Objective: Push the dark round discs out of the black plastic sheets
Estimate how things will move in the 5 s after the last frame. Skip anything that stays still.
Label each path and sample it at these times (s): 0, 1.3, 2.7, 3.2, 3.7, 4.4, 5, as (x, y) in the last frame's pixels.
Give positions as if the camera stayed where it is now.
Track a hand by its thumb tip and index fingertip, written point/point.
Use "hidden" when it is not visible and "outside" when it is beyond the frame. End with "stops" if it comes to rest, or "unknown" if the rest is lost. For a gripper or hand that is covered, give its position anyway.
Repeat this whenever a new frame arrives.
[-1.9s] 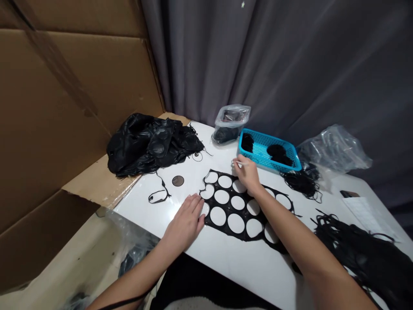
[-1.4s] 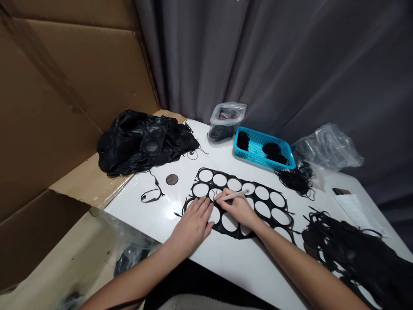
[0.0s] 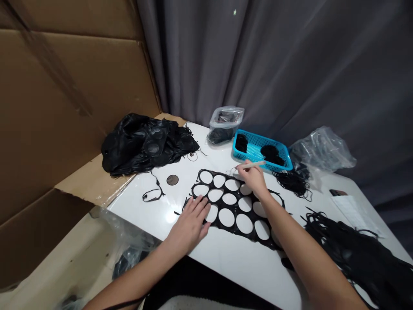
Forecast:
white craft knife: (252, 164) (210, 212) (228, 217) (222, 242) (277, 187) (266, 192) (245, 195)
bunch of thin black rings: (234, 171) (191, 212) (209, 214) (208, 213) (250, 188) (246, 199) (237, 197)
left hand: (208, 222)/(212, 207) (192, 238)/(197, 223) (208, 243)/(211, 227) (204, 238)/(211, 227) (214, 236)/(222, 231) (223, 211)/(230, 207) (213, 205)/(227, 200)
right hand: (238, 167)/(240, 172) (197, 219)/(199, 224) (213, 222)/(217, 228) (216, 227)/(208, 224) (254, 184)/(262, 189) (249, 195)/(253, 198) (231, 197)/(229, 197)

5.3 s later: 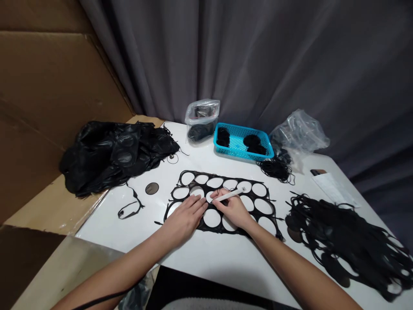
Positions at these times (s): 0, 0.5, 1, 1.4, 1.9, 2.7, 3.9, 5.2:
white craft knife: (227, 195) (222, 208) (248, 187) (225, 213) (223, 219) (300, 215) hidden outside
black sheet with empty holes: (219, 205) (219, 205) (217, 204) (217, 205) (217, 204) (219, 200) (223, 193) (331, 230)
bunch of thin black rings: (216, 198) (210, 197) (227, 195) (209, 214) (206, 213) (269, 213) (289, 175) hidden
left hand: (201, 215)/(211, 205) (199, 216)/(210, 206) (187, 203)/(198, 199) (201, 236)/(205, 225) (197, 235)/(206, 223) (197, 228)/(205, 217) (217, 194)/(220, 199) outside
right hand: (213, 200)/(215, 203) (222, 196)/(217, 198) (229, 191)/(235, 192) (211, 218)/(216, 223) (208, 220)/(210, 225) (275, 209)/(279, 212) (291, 177)/(291, 180) (390, 217)/(381, 223)

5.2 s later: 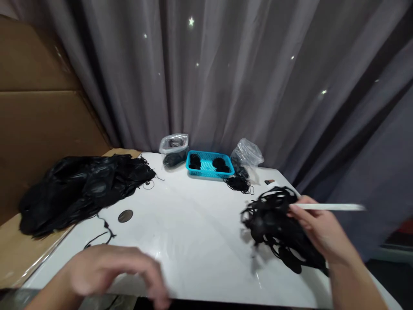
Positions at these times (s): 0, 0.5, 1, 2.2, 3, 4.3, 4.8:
white craft knife: (327, 207) (295, 219) (271, 228) (247, 209) (278, 247) (246, 237) (245, 204)
black sheet with dark discs: hidden hidden hidden (188, 224) (192, 216) (188, 214) (188, 214)

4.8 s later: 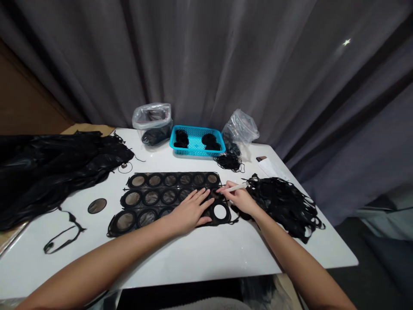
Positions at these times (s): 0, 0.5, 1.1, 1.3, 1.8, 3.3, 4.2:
white craft knife: (234, 188) (227, 189) (236, 172) (225, 175) (223, 175) (208, 180) (213, 192)
stack of dark round discs: (223, 189) (222, 182) (221, 175) hidden hidden hidden hidden
left hand: (211, 222)/(215, 202) (209, 221)/(215, 202) (212, 208)/(212, 191) (210, 203)/(211, 186) (209, 202)/(212, 187) (195, 205)/(197, 188) (189, 219)/(200, 206)
right hand: (224, 190)/(226, 194) (218, 193)/(221, 197) (226, 172)/(225, 176) (214, 179)/(216, 183) (212, 180)/(215, 184) (197, 184)/(197, 188) (202, 196)/(206, 201)

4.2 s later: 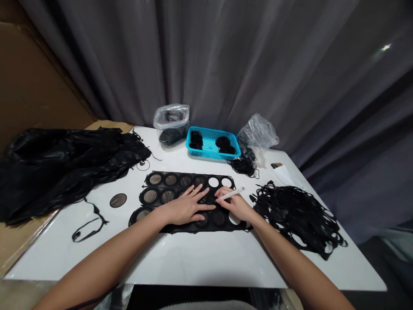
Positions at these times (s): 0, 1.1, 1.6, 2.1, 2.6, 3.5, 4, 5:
white craft knife: (230, 195) (237, 218) (226, 234) (226, 211) (217, 219) (224, 188) (212, 195) (231, 173)
stack of dark round discs: hidden hidden hidden hidden hidden (211, 189) (211, 186) (211, 180)
left hand: (204, 219)/(215, 207) (206, 249)/(219, 228) (205, 248)/(219, 230) (192, 254)/(204, 228) (192, 255)/(203, 232) (195, 230)/(200, 212) (192, 227)/(201, 209) (195, 222)/(201, 203)
right hand: (218, 198)/(222, 203) (222, 221)/(225, 227) (219, 226)/(214, 226) (216, 209)/(212, 213) (203, 223)/(203, 227) (212, 189)/(211, 193) (201, 200)/(204, 204) (216, 174)/(218, 181)

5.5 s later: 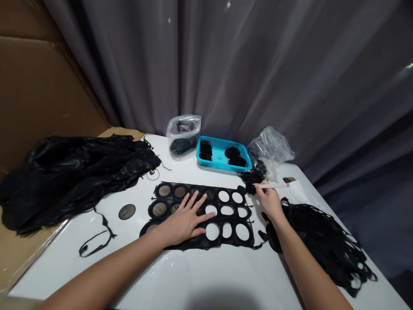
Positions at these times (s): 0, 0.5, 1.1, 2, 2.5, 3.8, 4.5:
white craft knife: (271, 185) (352, 216) (259, 191) (228, 191) (226, 191) (221, 199) (212, 188)
stack of dark round discs: (250, 187) (301, 209) hidden hidden hidden hidden hidden
left hand: (206, 231)/(216, 213) (249, 250)/(248, 240) (262, 257)/(265, 254) (207, 226)/(210, 205) (206, 227)/(210, 206) (206, 227)/(211, 206) (193, 225)/(195, 204)
right hand: (255, 184)/(255, 189) (311, 203)/(313, 212) (250, 192)/(246, 191) (215, 195)/(213, 199) (215, 196)/(215, 200) (211, 200)/(209, 203) (204, 190)/(202, 193)

